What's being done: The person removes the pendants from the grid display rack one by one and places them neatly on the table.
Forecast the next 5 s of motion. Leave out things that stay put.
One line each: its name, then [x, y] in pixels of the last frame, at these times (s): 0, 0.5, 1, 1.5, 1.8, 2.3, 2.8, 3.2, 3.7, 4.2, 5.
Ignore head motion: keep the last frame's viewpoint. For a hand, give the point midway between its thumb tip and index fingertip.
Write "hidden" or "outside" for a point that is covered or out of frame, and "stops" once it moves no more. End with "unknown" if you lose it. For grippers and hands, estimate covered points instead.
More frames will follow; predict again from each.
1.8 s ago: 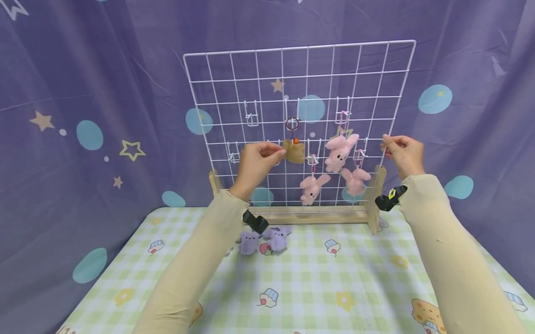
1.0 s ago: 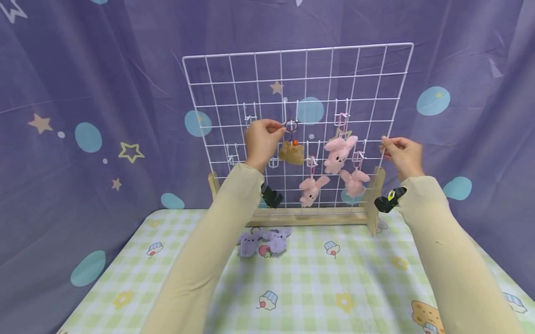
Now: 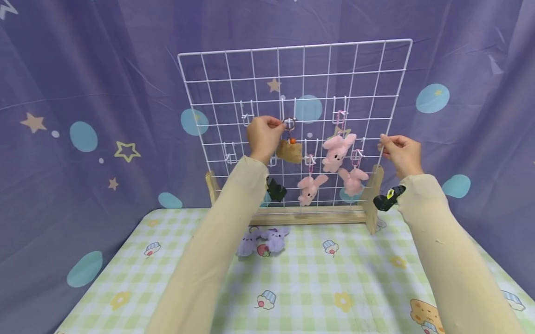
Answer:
brown capybara plush keychain: [289, 152] [290, 149] [290, 150] [290, 157] [287, 170] [286, 192] [286, 208] [287, 220] [292, 233] [291, 245] [287, 246]
left hand: [275, 123] [276, 122] [274, 122] [273, 128] [272, 141] [269, 167] [271, 185] [274, 198] [278, 210] [277, 225] [271, 227]

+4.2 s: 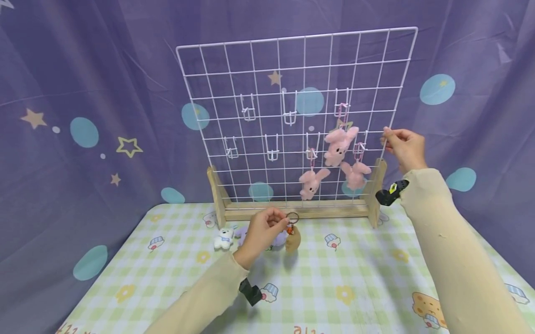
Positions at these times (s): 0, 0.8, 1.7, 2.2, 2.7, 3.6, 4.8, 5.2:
brown capybara plush keychain: [293, 240] [288, 241] [300, 243] [293, 238] [296, 242] [303, 237] stops
left hand: [279, 220] [273, 222] [288, 224] [279, 219] [287, 224] [287, 218] [284, 213] [286, 197]

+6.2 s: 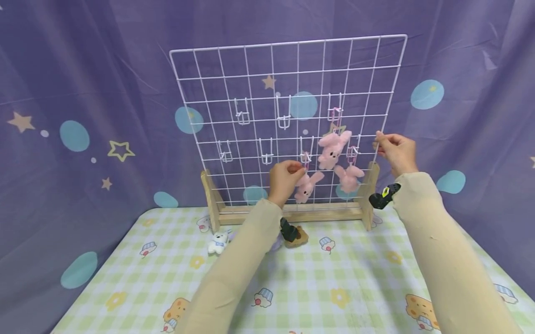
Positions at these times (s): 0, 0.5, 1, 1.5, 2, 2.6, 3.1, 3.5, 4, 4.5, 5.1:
small pink bunny plush keychain: [307, 186] [307, 186] [309, 186] [310, 186] [312, 187] [311, 185] [311, 185] [311, 187] [313, 192] [315, 206] [325, 227]
left hand: [296, 167] [297, 167] [300, 167] [302, 168] [306, 169] [303, 165] [304, 164] [305, 165] [307, 169] [308, 185] [320, 210]

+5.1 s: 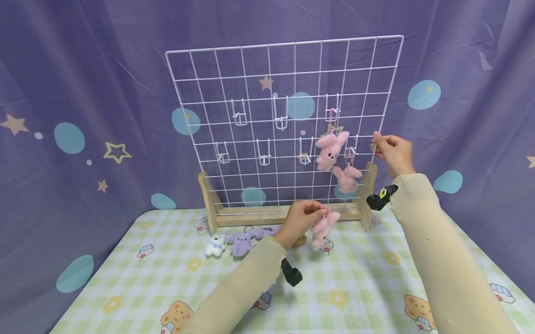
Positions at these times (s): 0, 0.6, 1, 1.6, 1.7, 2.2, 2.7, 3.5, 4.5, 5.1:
small pink bunny plush keychain: [323, 228] [335, 236] [339, 236] [334, 234] [332, 233] [331, 238] [327, 234] [322, 233] stops
left hand: [318, 211] [332, 218] [335, 218] [323, 215] [321, 215] [315, 216] [315, 211] stops

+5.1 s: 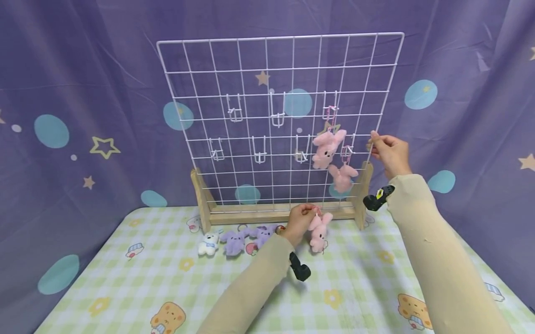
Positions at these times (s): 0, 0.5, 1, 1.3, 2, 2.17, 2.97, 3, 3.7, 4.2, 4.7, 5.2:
small pink bunny plush keychain: [318, 232] [314, 235] [308, 236] [312, 239] stops
left hand: [309, 210] [301, 212] [295, 211] [297, 199] [311, 140] [312, 134] [325, 125] [325, 125] [323, 124] [324, 124] [329, 126] [329, 125]

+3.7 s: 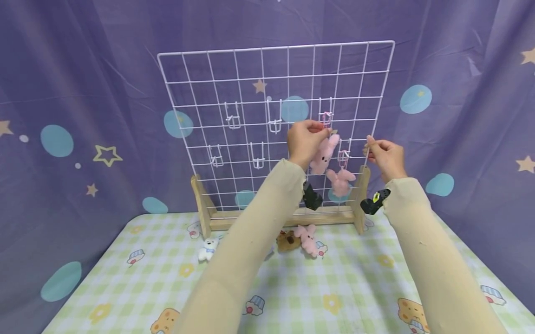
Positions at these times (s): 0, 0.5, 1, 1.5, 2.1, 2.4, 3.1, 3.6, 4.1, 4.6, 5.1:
larger pink bunny plush keychain: [324, 155] [325, 156] [329, 156] [326, 155] [329, 147] [334, 153] [330, 183] [330, 202] [333, 222] [336, 236] [338, 242]
left hand: [319, 129] [320, 129] [325, 131] [324, 130] [324, 118] [330, 122] [327, 156] [326, 180] [329, 202] [333, 212] [333, 218]

